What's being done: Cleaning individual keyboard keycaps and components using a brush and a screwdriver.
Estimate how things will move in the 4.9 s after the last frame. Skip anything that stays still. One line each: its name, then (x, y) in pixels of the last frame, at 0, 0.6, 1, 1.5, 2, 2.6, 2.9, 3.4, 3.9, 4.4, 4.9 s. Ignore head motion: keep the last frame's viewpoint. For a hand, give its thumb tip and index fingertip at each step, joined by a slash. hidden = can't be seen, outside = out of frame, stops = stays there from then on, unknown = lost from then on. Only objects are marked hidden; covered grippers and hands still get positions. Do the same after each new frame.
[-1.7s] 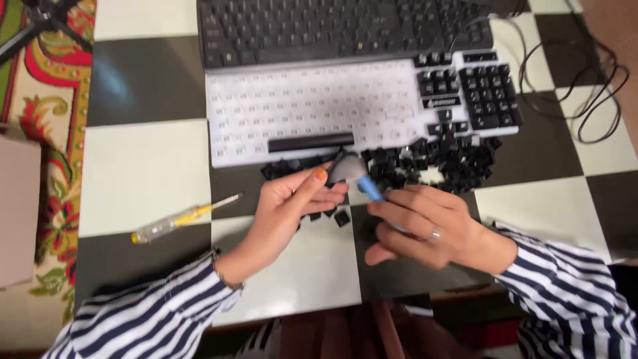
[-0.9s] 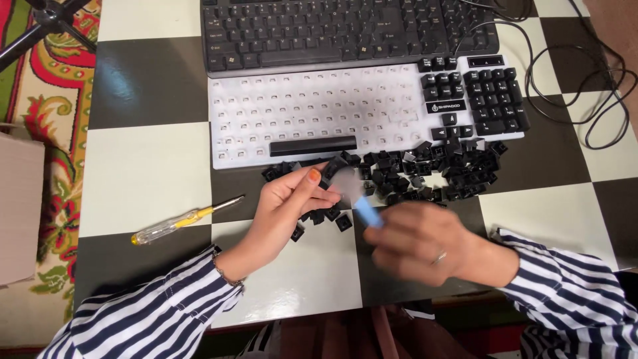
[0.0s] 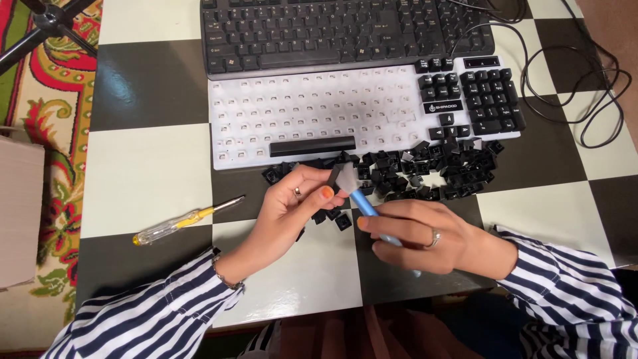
blue-handled brush: (376, 219) (368, 223) (378, 219) (377, 237) (374, 227) (384, 211) (388, 212) (393, 208) (367, 233) (371, 228) (383, 209)
black Shift keycap: (337, 177) (324, 169) (325, 175) (329, 178) (337, 170) (340, 177) (339, 176) (337, 173) (343, 171) (344, 178) (333, 182)
right hand: (378, 240)/(380, 241) (374, 244)/(374, 245) (384, 246)/(388, 241) (383, 256)/(384, 255) (390, 253)/(380, 247) (397, 240)/(381, 236) (395, 234)/(387, 233) (399, 229)/(393, 228) (376, 264)/(366, 257) (378, 258)/(369, 250) (392, 234)/(381, 230)

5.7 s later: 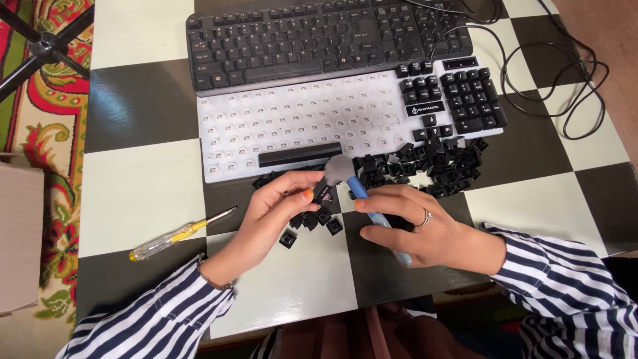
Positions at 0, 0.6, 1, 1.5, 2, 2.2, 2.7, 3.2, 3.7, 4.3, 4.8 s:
blue-handled brush: (371, 209) (348, 244) (353, 240) (354, 237) (354, 237) (371, 202) (364, 216) (353, 239) (355, 235) (377, 199) (375, 213)
black Shift keycap: (323, 188) (330, 178) (328, 177) (326, 175) (326, 173) (323, 176) (323, 173) (327, 174) (326, 176) (319, 183) (317, 184)
right hand: (378, 235)/(365, 229) (367, 269)/(349, 268) (372, 269)/(352, 266) (378, 260)/(355, 259) (383, 261)/(354, 260) (382, 228)/(370, 227) (384, 244)/(366, 241) (375, 265)/(354, 261) (377, 260)/(356, 256) (383, 223)/(373, 220) (387, 237)/(374, 235)

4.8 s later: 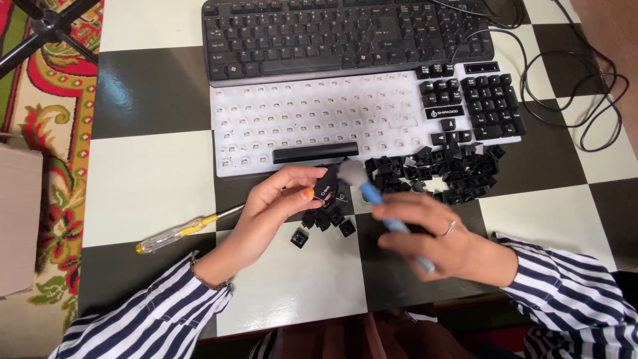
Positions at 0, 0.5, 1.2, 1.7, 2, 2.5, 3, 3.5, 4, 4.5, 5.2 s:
blue-handled brush: (386, 214) (361, 237) (338, 150) (281, 119) (281, 119) (282, 121) (283, 125) (437, 147) (508, 162) (460, 185) (437, 195)
black Shift keycap: (328, 182) (335, 181) (274, 170) (224, 137) (220, 141) (223, 141) (223, 148) (230, 148) stops
left hand: (306, 192)/(324, 174) (311, 198)/(328, 179) (244, 167)/(267, 160) (205, 138)/(224, 132) (211, 145)/(217, 132) (212, 148)/(216, 131) (212, 157)/(218, 138) (240, 161)/(235, 133) (361, 268)/(357, 183) (365, 229)/(374, 205) (374, 222)/(375, 179)
right hand: (397, 239)/(386, 237) (387, 279)/(363, 262) (299, 171)/(282, 145) (238, 149)/(236, 127) (238, 156)/(240, 134) (238, 147)/(244, 132) (240, 149)/(242, 133) (380, 167)/(378, 140) (465, 199)/(464, 154) (411, 210)/(399, 178) (397, 212)/(382, 172)

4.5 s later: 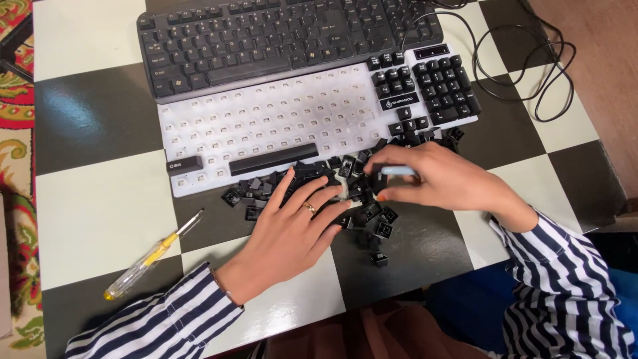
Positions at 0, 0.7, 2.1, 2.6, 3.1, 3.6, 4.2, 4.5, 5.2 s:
blue-handled brush: (424, 174) (402, 187) (401, 197) (365, 247) (356, 251) (363, 252) (379, 243) (347, 262) (369, 239)
longer black Shift keycap: hidden (354, 211) (332, 191) (338, 187) (340, 190) (344, 194) (345, 197) (329, 192) (317, 179)
left hand: (337, 229)/(343, 204) (343, 222)/(339, 179) (326, 207)/(309, 190) (321, 206)/(315, 195) (325, 209)/(313, 202) (323, 209)/(321, 206) (334, 218)/(322, 210) (314, 205)/(302, 195) (307, 196)/(295, 187)
right hand: (379, 204)/(365, 173) (364, 209)/(346, 170) (361, 234)/(375, 220) (370, 306)/(366, 260) (358, 302)/(362, 267) (362, 300)/(367, 275) (360, 290)/(373, 264) (358, 309)/(361, 287) (353, 273)/(373, 251)

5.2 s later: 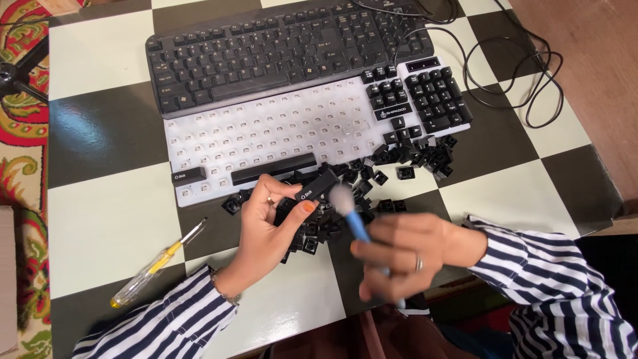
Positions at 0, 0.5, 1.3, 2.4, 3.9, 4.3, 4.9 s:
blue-handled brush: (366, 243) (378, 240) (372, 260) (369, 249) (367, 246) (363, 258) (366, 258)
longer black Shift keycap: (316, 187) (332, 205) (335, 210) (340, 216) (340, 197) stops
left hand: (307, 204)/(296, 195) (324, 220)/(309, 202) (332, 230)/(315, 209) (339, 238)/(324, 219) (323, 219)/(329, 212) stops
right hand: (351, 277)/(369, 255) (359, 274)/(374, 255) (370, 295)/(369, 277) (358, 288)/(359, 269) (355, 280)/(356, 262) (359, 295)/(358, 276) (366, 294)/(361, 278)

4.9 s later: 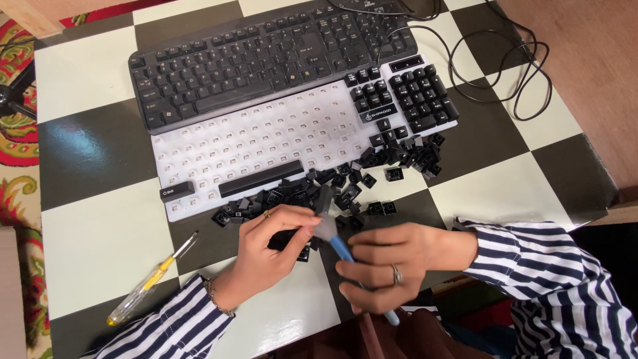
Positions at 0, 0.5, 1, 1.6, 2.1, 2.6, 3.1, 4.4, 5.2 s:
left hand: (309, 226)/(312, 220) (309, 227)/(305, 211) (305, 228)/(298, 222) (311, 223)/(302, 206) (309, 227)/(304, 210) stops
right hand: (354, 304)/(348, 288) (347, 303)/(344, 289) (343, 302)/(337, 291) (343, 290)/(339, 281) (347, 297)/(339, 290) (350, 304)/(346, 295) (348, 277)/(341, 290) (354, 279)/(341, 291) (355, 274)/(343, 283)

